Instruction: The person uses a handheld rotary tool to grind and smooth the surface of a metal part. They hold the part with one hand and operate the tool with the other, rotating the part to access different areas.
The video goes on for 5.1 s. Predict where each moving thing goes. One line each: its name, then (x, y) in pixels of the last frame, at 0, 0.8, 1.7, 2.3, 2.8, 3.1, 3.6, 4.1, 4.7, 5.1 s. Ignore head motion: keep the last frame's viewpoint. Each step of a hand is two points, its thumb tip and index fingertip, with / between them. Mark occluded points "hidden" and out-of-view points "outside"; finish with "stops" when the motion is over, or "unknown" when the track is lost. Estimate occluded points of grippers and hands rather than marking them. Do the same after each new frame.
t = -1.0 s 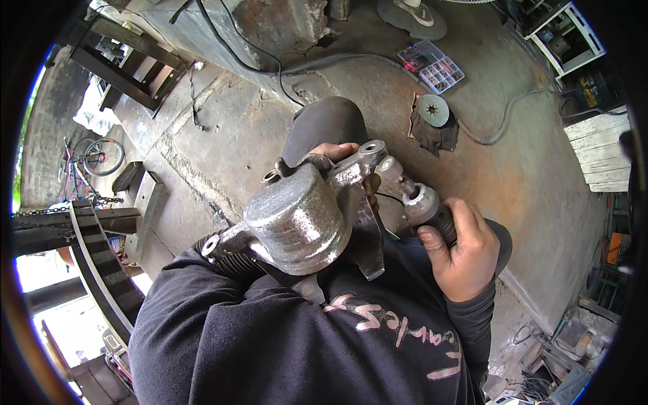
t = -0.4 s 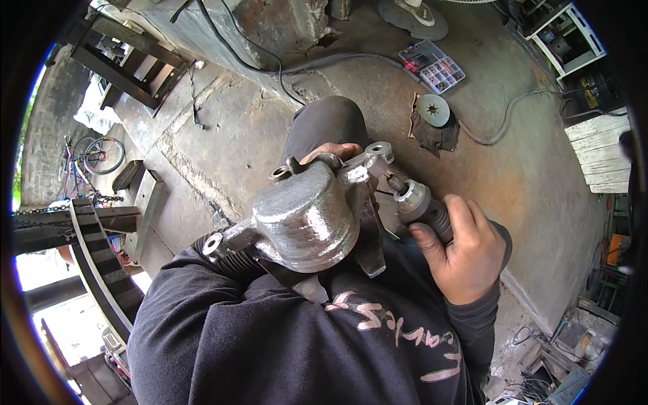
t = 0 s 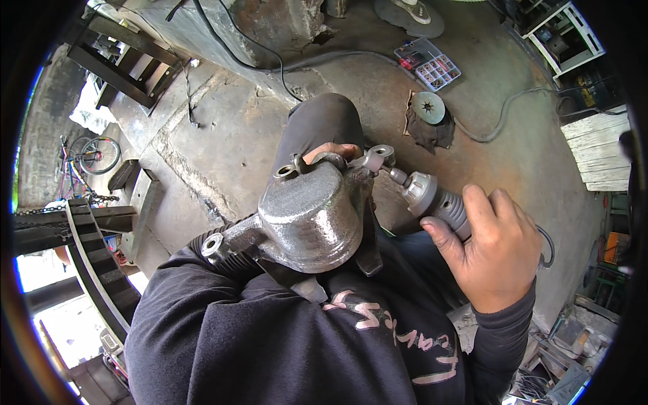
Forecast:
shiny metal housing with mounting arms: (311, 218) (312, 217) (307, 205) stops
gray handheld rotary tool: (443, 208) (480, 200) (450, 242) (413, 220) (412, 219) (412, 219) (419, 218) (412, 220) stops
left hand: (310, 162)/(338, 134) (305, 179)/(357, 164) (343, 152)/(349, 187) (282, 179)/(337, 139) (278, 183)/(334, 146) (301, 171)/(345, 152) (293, 172)/(344, 149) (297, 156)/(344, 148) (287, 166)/(335, 149) (285, 171)/(349, 146)
right hand: (423, 226)/(471, 207) (459, 211)/(502, 197) (442, 274)/(446, 232) (405, 255)/(443, 207) (407, 256)/(442, 209) (407, 256)/(441, 209) (411, 254)/(447, 208) (403, 255)/(439, 209) stops

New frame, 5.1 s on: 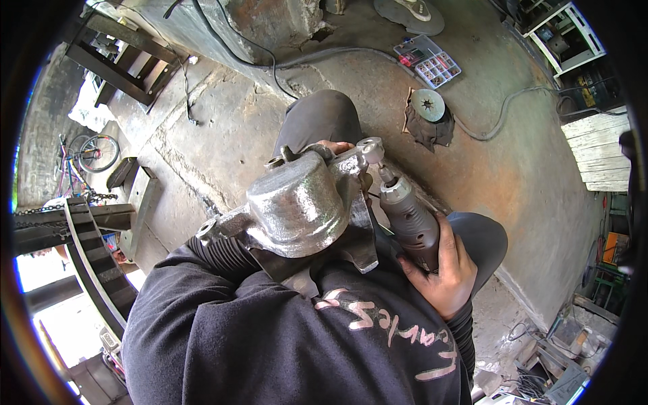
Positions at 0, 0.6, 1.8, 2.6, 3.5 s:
gray handheld rotary tool: (409, 219) (413, 218) (408, 225) (425, 225) (404, 229)
left hand: (281, 169)/(347, 143) (289, 154)/(346, 146) (309, 156)/(348, 152) (337, 146)/(348, 182) (345, 144)/(345, 179)
right hand: (400, 254)/(438, 210) (402, 254)/(442, 210) (400, 262)/(439, 217) (409, 262)/(451, 219) (405, 263)/(438, 212)

